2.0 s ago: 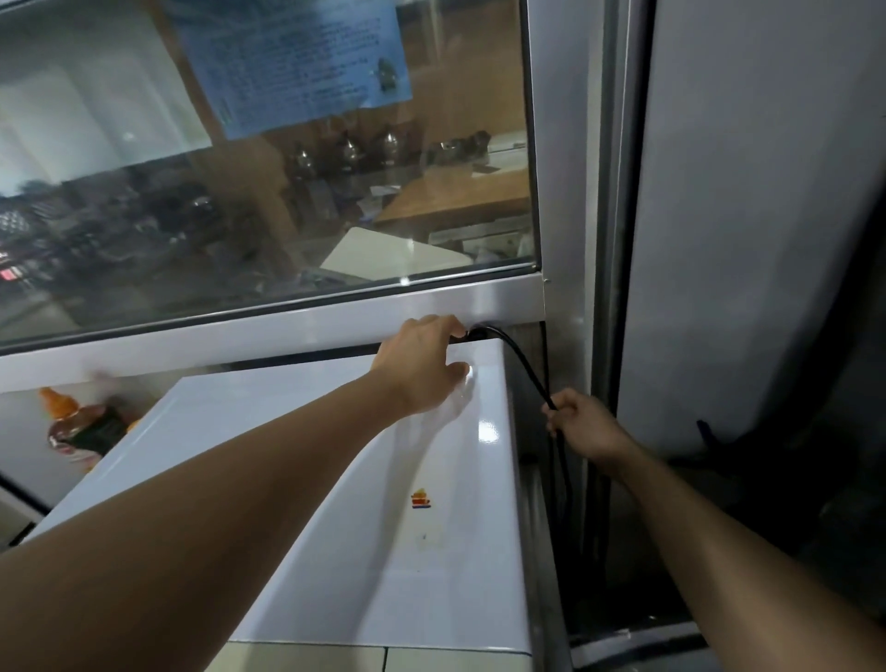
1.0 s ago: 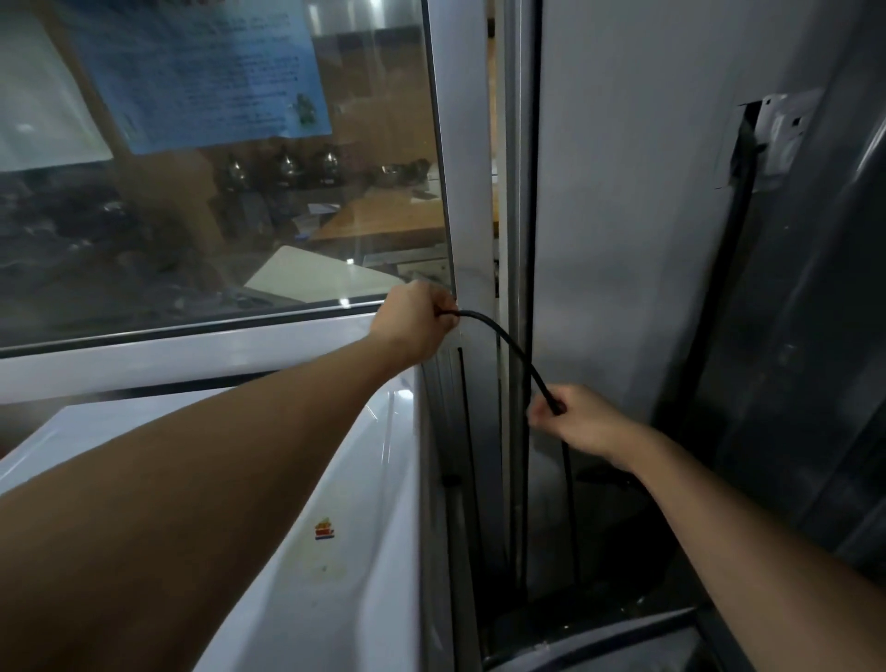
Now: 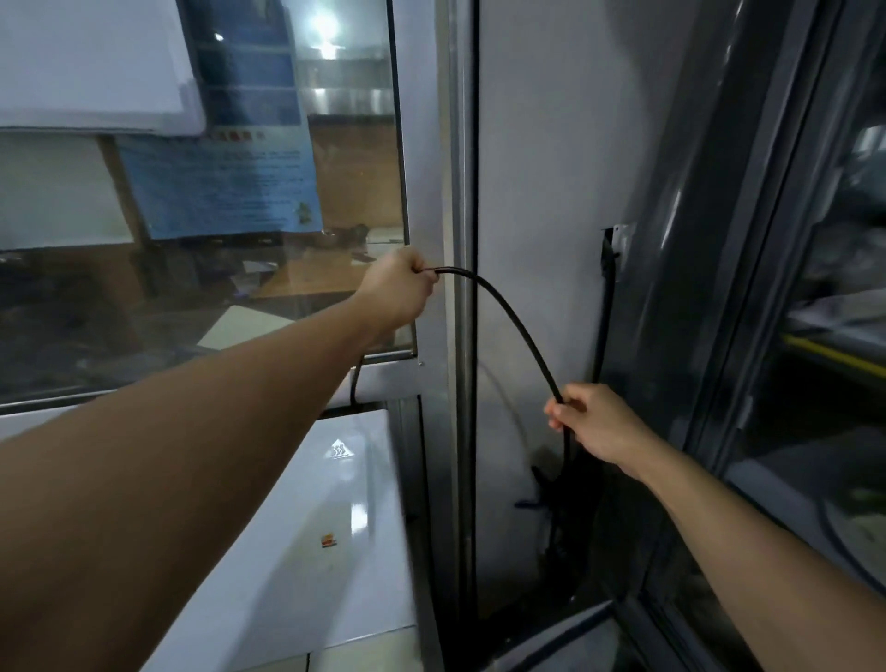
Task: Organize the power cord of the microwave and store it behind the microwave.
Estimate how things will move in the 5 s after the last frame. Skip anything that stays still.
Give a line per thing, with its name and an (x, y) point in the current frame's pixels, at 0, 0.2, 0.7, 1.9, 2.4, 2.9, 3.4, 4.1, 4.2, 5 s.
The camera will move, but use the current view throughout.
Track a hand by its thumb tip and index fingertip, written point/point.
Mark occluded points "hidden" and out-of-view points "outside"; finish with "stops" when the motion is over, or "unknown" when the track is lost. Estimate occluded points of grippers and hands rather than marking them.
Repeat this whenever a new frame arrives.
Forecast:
black power cord: (505, 308) (535, 295) (620, 226) (588, 122) (582, 160) (516, 230) (520, 294) (445, 347) (448, 347) (432, 366)
left hand: (429, 271)/(437, 279) (448, 273)/(451, 283) (494, 277)/(503, 256) (468, 317)/(464, 328) (460, 301)/(458, 282) (442, 298)/(444, 290) (421, 342)/(426, 340) (422, 350)/(424, 351) (412, 360)/(410, 363) (408, 363)/(416, 362)
right hand: (550, 405)/(542, 412) (592, 371)/(586, 386) (689, 270)/(679, 289) (653, 135)/(629, 131) (662, 184)/(641, 177) (540, 233)/(540, 223) (584, 300)/(574, 296) (457, 356)/(457, 363) (467, 358)/(468, 364) (438, 374)/(446, 376)

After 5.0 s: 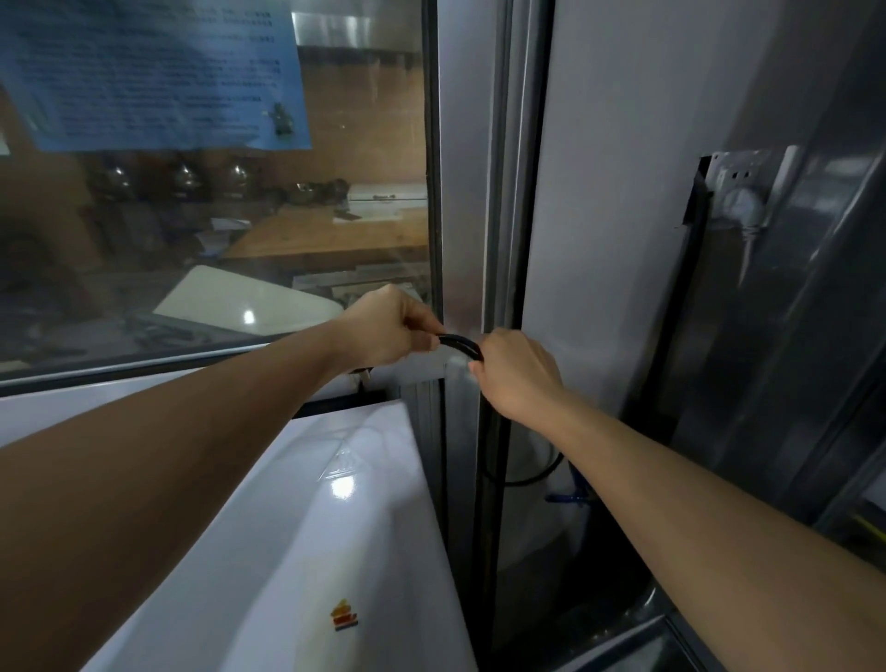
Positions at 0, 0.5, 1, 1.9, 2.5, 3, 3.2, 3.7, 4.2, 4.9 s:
black power cord: (465, 345) (456, 343) (442, 351) (434, 378) (436, 397) (431, 392) (430, 397) stops
left hand: (435, 342)/(445, 340) (375, 369)/(383, 346) (371, 360)/(385, 337) (372, 376)/(384, 353) (361, 385)/(377, 366) (350, 380)/(364, 364) (341, 390)/(356, 369) (341, 386)/(357, 367) (336, 394)/(352, 372) (337, 396)/(351, 379)
right hand: (471, 355)/(480, 356) (468, 357)/(480, 373) (449, 373)/(446, 382) (431, 407)/(432, 419) (457, 436)/(462, 452) (435, 449)/(439, 456) (436, 463)/(433, 465) (452, 455)/(448, 445) (436, 462)/(424, 451) (454, 464)/(445, 457)

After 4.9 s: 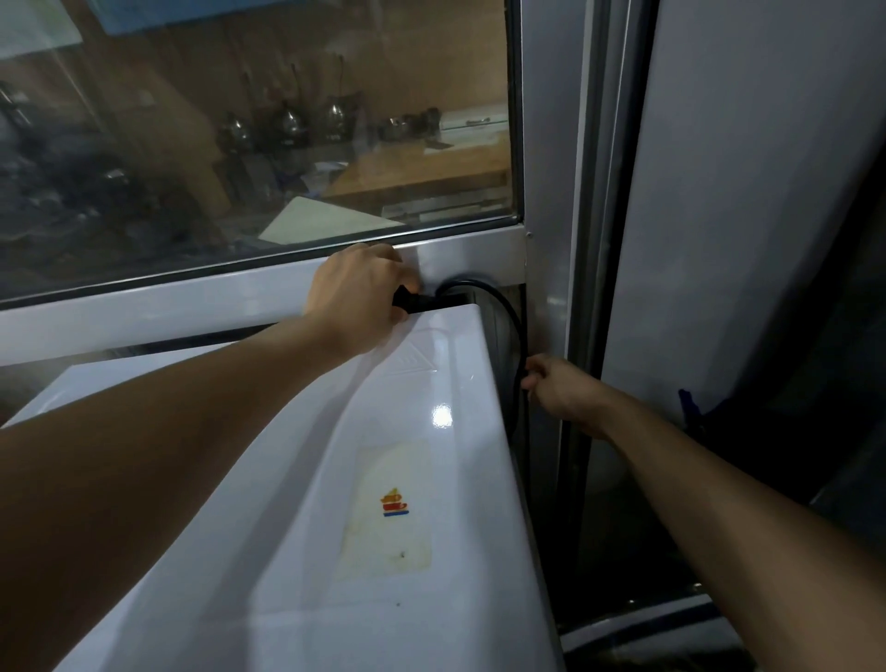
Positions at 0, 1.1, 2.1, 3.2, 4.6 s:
left hand: (405, 298)/(421, 281) (387, 296)/(405, 280) (390, 287)/(411, 281) (376, 304)/(379, 290) (360, 302)/(381, 287)
right hand: (536, 383)/(528, 377) (531, 391)/(528, 357) (533, 384)/(533, 345) (523, 370)/(521, 324) (529, 377)/(529, 330)

